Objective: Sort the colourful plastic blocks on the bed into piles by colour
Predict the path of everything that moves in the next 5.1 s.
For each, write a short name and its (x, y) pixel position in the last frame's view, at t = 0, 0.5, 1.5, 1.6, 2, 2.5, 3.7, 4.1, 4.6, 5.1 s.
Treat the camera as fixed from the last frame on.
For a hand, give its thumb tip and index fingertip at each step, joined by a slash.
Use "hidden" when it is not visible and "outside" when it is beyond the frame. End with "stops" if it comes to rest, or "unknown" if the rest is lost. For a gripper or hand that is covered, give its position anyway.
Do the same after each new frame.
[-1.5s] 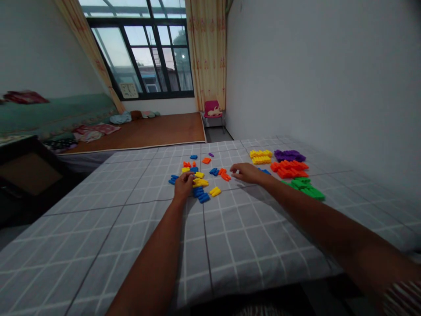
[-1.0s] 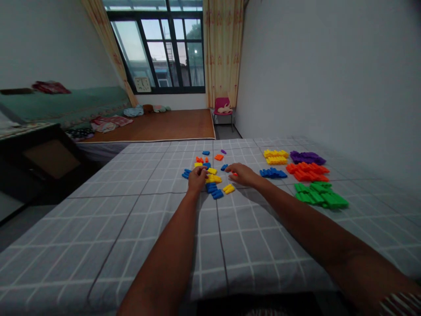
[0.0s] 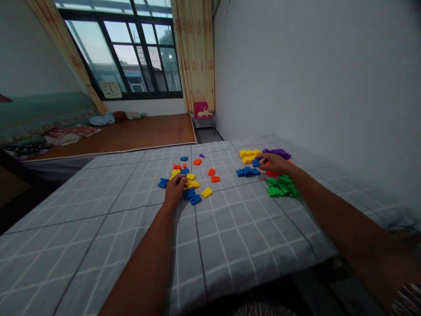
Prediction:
blue plastic block: (256, 162) (251, 175) (251, 173) (251, 173) hidden hidden hidden hidden hidden hidden
blue plastic block: (189, 194) (189, 194) (189, 194) (189, 194) (190, 194) (220, 186) (244, 182) stops
blue plastic block: (195, 199) (195, 199) (195, 199) (195, 199) (195, 199) (195, 199) (200, 204) (256, 177) (255, 180) (253, 181)
blue plastic block: (163, 183) (163, 183) (163, 183) (163, 183) (163, 183) (163, 183) (163, 183) (163, 183) (163, 183) (178, 190)
left hand: (186, 178)/(187, 177) (186, 179)/(188, 177) (186, 178)/(187, 177) (184, 177)/(185, 176) (178, 177)/(180, 174) (181, 177)/(183, 175) (185, 178)/(187, 176) (188, 179)/(188, 177) (160, 174)/(161, 170) (171, 179)/(173, 179)
right hand: (261, 168)/(255, 161) (255, 179)/(251, 172) (262, 170)/(254, 164) (256, 168)/(249, 162) (188, 202)/(194, 192) (225, 191)/(218, 183) (203, 205)/(198, 202) (253, 180)/(254, 175) (256, 184)/(254, 178) (203, 185)/(202, 184)

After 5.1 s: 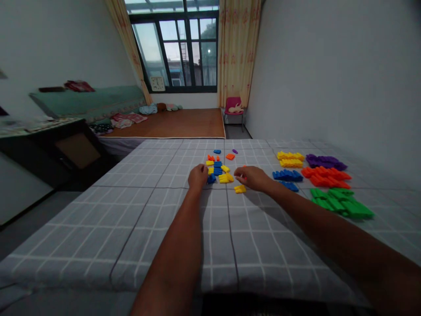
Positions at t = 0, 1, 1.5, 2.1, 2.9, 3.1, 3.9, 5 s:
blue plastic block: (211, 179) (230, 190) (241, 196) (252, 198) (290, 172) (290, 172) hidden hidden
blue plastic block: (218, 164) (218, 164) (218, 164) (218, 164) (218, 164) (218, 164) (219, 161) (286, 180)
right hand: (237, 179)/(235, 178) (216, 184)/(207, 185) (248, 190)/(243, 188) (260, 200)/(249, 190) (298, 171)/(290, 161) (279, 164)/(274, 160) (217, 168)/(217, 160) (285, 170)/(289, 177)

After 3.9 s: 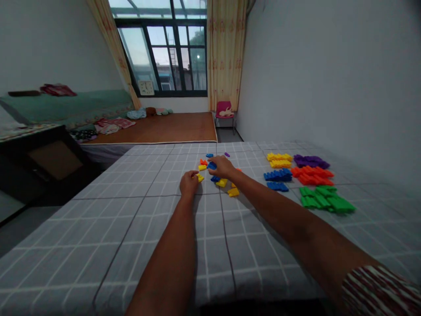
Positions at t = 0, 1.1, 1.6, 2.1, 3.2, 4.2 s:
blue plastic block: (212, 165) (277, 182) hidden hidden hidden hidden
blue plastic block: (210, 155) (210, 155) (210, 155) (210, 157) (284, 182) hidden
blue plastic block: (215, 179) (215, 179) (215, 179) (215, 179) (215, 179) (228, 177)
right hand: (210, 172)/(209, 164) (276, 172)/(279, 178) (219, 159)/(220, 156) (207, 159)/(205, 156) (284, 181)/(288, 184) (228, 182)/(228, 176)

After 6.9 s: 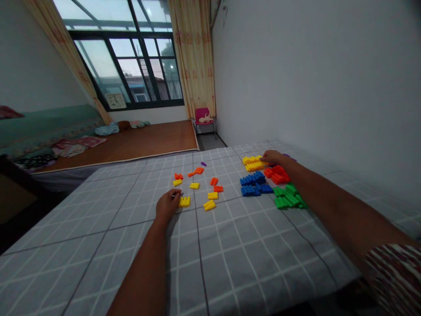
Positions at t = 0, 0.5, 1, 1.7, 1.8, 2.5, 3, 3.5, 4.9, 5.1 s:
yellow plastic block: (210, 205) (210, 205) (210, 205) (210, 205) (210, 205) (210, 205) (221, 200) hidden hidden hidden
yellow plastic block: (212, 196) (212, 196) (212, 196) (230, 172) (245, 161) hidden hidden hidden hidden hidden
yellow plastic block: (264, 161) (257, 161) (248, 161) hidden hidden hidden hidden hidden hidden hidden
yellow plastic block: (185, 201) (185, 201) (185, 201) (185, 201) (185, 201) (185, 201) (185, 201) (185, 201) (264, 157) (263, 159)

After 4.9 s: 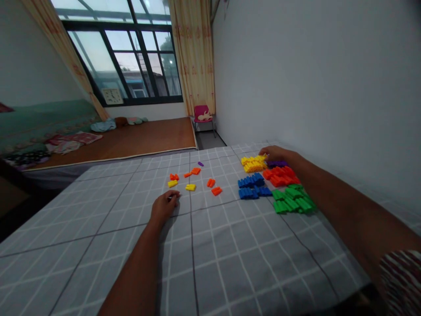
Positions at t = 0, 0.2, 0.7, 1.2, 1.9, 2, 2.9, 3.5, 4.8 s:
yellow plastic block: (191, 187) (191, 187) (191, 187) (189, 190) (258, 157) (257, 157) (250, 160) hidden hidden
left hand: (175, 197)/(178, 194) (175, 197)/(178, 194) (176, 197)/(179, 194) (176, 198)/(181, 195) (176, 197)/(180, 194) (176, 197)/(179, 194) (174, 196)/(178, 193) (163, 193)/(167, 190) (178, 181)/(177, 177)
right hand: (267, 160)/(260, 155) (268, 164)/(260, 158) (259, 158)/(252, 153) (195, 192)/(187, 193) (251, 154)/(253, 153) unknown

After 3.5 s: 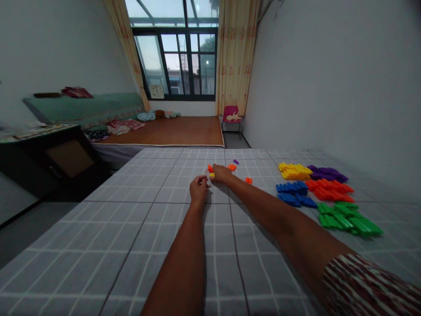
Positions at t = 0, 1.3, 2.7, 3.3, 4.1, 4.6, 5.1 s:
orange plastic block: (210, 169) (213, 169) (261, 193) (340, 179) (337, 184) (337, 184) hidden
left hand: (204, 180)/(206, 177) (215, 172)/(214, 168) (265, 194)/(259, 195) (265, 198)/(260, 195) (266, 200)/(262, 196) (261, 197)/(257, 194) (239, 185)/(238, 183)
right hand: (211, 179)/(214, 171) (256, 218)/(248, 216) (265, 201)/(260, 189) (343, 183)/(337, 178) (378, 194)/(373, 193) (341, 194)/(344, 193) (263, 185)/(258, 183)

